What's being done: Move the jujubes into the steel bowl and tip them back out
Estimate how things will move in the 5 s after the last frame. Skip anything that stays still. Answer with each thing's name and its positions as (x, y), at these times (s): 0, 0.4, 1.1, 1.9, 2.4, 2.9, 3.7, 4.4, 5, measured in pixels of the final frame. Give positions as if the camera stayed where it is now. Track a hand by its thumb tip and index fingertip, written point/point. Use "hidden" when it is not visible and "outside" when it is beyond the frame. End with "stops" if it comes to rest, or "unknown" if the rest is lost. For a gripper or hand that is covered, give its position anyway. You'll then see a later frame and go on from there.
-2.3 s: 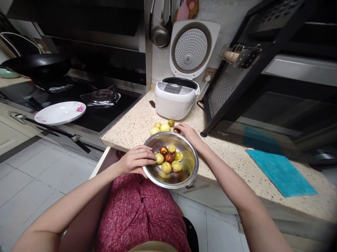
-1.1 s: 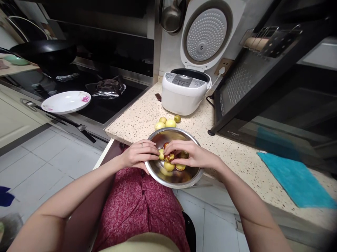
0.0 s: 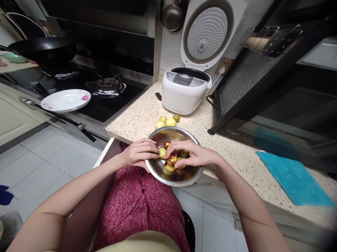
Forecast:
red mottled jujube: (172, 160) (171, 157) (168, 156) (165, 159) stops
olive green jujube: (176, 118) (176, 118) (176, 118) (176, 118) (176, 118) (176, 118) (177, 119) (180, 121) (184, 123)
right hand: (174, 169)/(166, 161) (172, 164)/(165, 158) (171, 161)/(164, 158) (174, 144)/(171, 145) (187, 123)/(180, 117) (181, 126)/(175, 118) (182, 126)/(177, 117) (182, 124)/(179, 117) (183, 127)/(181, 121)

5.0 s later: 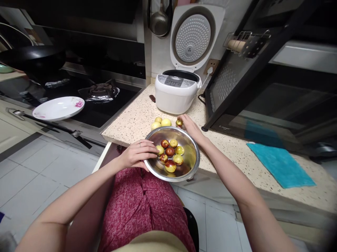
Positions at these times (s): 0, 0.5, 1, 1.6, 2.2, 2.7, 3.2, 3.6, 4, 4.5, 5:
olive green jujube: (179, 122) (171, 135) (170, 137) (168, 143) (163, 140) (158, 138) (157, 139) (159, 139) (161, 138) (164, 138) (165, 138)
small yellow-green jujube: (158, 120) (158, 120) (158, 120) (158, 120) (158, 120) (158, 122) (156, 114) (165, 139) (165, 152) (167, 154) (166, 155)
right hand: (178, 126)/(176, 121) (172, 141)/(167, 135) (173, 142)/(165, 135) (173, 143)/(168, 143) (165, 117)/(161, 117) (155, 120)/(158, 121) (155, 117)/(155, 114) (166, 143)/(163, 137) (168, 159)/(164, 153) (170, 157)/(168, 157) (169, 157)/(166, 160)

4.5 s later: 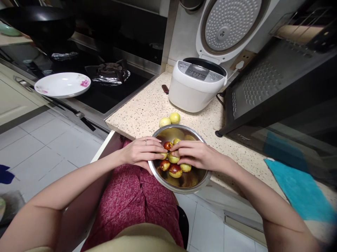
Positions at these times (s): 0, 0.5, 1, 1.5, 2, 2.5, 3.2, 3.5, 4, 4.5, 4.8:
pale yellow jujube: (165, 122) (165, 122) (165, 122) (165, 121) (158, 121) (157, 124) (174, 142) (176, 148) stops
left hand: (157, 173)/(166, 159) (156, 173)/(167, 160) (153, 177)/(170, 158) (160, 132)/(168, 118) (159, 127)/(164, 120) (160, 131)/(162, 117) (162, 149)/(171, 136) (151, 164)/(172, 148) (152, 167)/(175, 152) stops
right hand: (178, 163)/(175, 161) (176, 161)/(172, 163) (175, 153)/(167, 140) (174, 153)/(163, 140) (175, 147)/(168, 143) (180, 141)/(171, 132) (176, 150)/(170, 137) (176, 157)/(174, 144) (176, 155)/(171, 141) (186, 126)/(181, 123) (182, 120)/(174, 114)

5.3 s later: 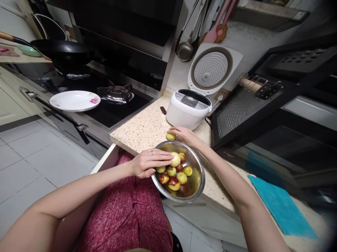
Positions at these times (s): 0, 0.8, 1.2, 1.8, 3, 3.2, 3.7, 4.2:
steel bowl: (178, 172) (177, 171) (177, 172) (178, 172) (180, 169) (181, 163) (195, 155) (194, 146)
red mottled jujube: (164, 179) (164, 179) (163, 179) (164, 180) (166, 176) (168, 171) hidden hidden
small yellow-green jujube: (171, 171) (171, 171) (171, 172) (172, 172) (173, 169) (176, 164) hidden hidden
pale yellow jujube: (175, 159) (175, 160) (173, 159) (173, 159) (174, 157) (175, 153) (182, 143) (183, 139)
large yellow jujube: (171, 136) (192, 161) (184, 171) (187, 170) (188, 167) (190, 162) (174, 151) (173, 146)
bunch of red and green jujubes: (178, 174) (178, 176) (175, 180) (177, 178) (177, 175) (178, 169) (194, 158) (191, 149)
left hand: (154, 174)/(173, 164) (155, 173)/(173, 162) (154, 172)/(173, 162) (154, 172)/(171, 158) (169, 179)/(177, 154) (171, 172)/(177, 146) (185, 166)/(183, 137) (183, 160)/(183, 134)
right hand: (173, 139)/(166, 134) (192, 169)/(189, 156) (183, 179)/(180, 163) (192, 142)/(190, 141) (190, 151)/(193, 160) (192, 152)/(196, 158) (206, 148)/(219, 154) (205, 137)/(215, 140)

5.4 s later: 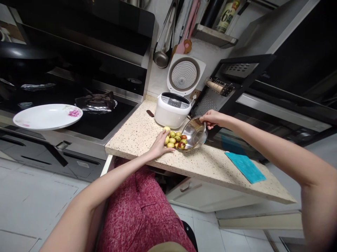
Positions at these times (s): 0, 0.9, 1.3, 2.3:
steel bowl: (193, 134) (195, 133) (197, 128) (186, 155)
left hand: (176, 151)/(171, 131) (180, 175)/(193, 184) (175, 170)/(184, 172) (165, 155)/(168, 139)
right hand: (194, 124)/(203, 121) (196, 124)/(202, 120) (204, 120)/(209, 122) (198, 154)/(206, 160)

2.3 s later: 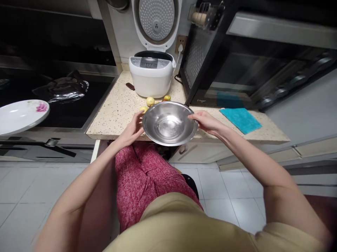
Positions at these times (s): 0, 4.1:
steel bowl: (170, 123) (141, 132)
white cabinet door: (103, 193) (86, 192)
left hand: (148, 129)/(147, 111) outside
right hand: (184, 119)/(192, 123) (122, 178)/(110, 182)

